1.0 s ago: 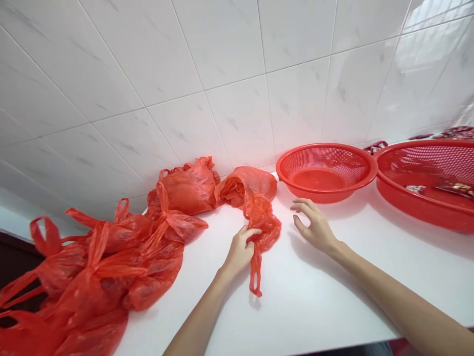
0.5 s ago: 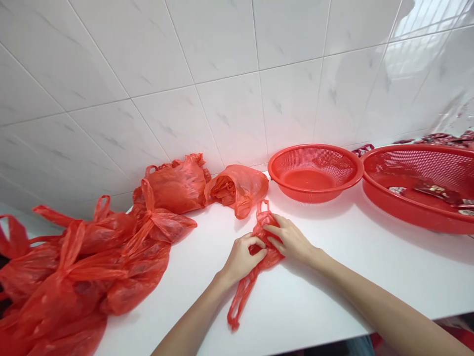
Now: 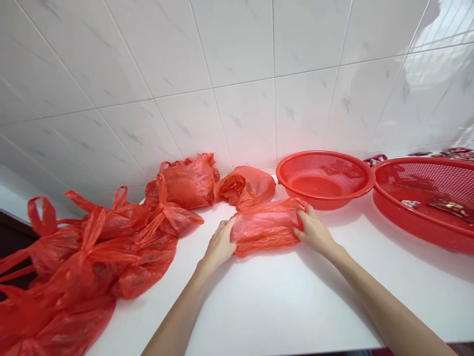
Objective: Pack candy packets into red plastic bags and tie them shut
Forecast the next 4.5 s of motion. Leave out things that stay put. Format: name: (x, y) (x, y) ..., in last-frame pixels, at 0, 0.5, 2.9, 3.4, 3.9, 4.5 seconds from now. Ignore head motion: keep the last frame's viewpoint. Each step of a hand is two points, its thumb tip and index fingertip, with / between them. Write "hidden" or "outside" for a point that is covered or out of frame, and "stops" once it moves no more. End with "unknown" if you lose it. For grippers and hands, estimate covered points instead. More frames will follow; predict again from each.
red plastic bag: (267, 226) (266, 232) (276, 248) (276, 248) (276, 248) (276, 241)
red plastic colander basket: (324, 179) (324, 179) (360, 187) (397, 198) outside outside
red plastic colander basket with a few candy packets: (430, 201) (430, 201) hidden (422, 162) (345, 178) (311, 188)
left hand: (229, 244)/(239, 217) (237, 244)/(249, 216) (344, 191)/(329, 187) unknown
right hand: (297, 227)/(293, 213) (289, 227)/(279, 218) unknown

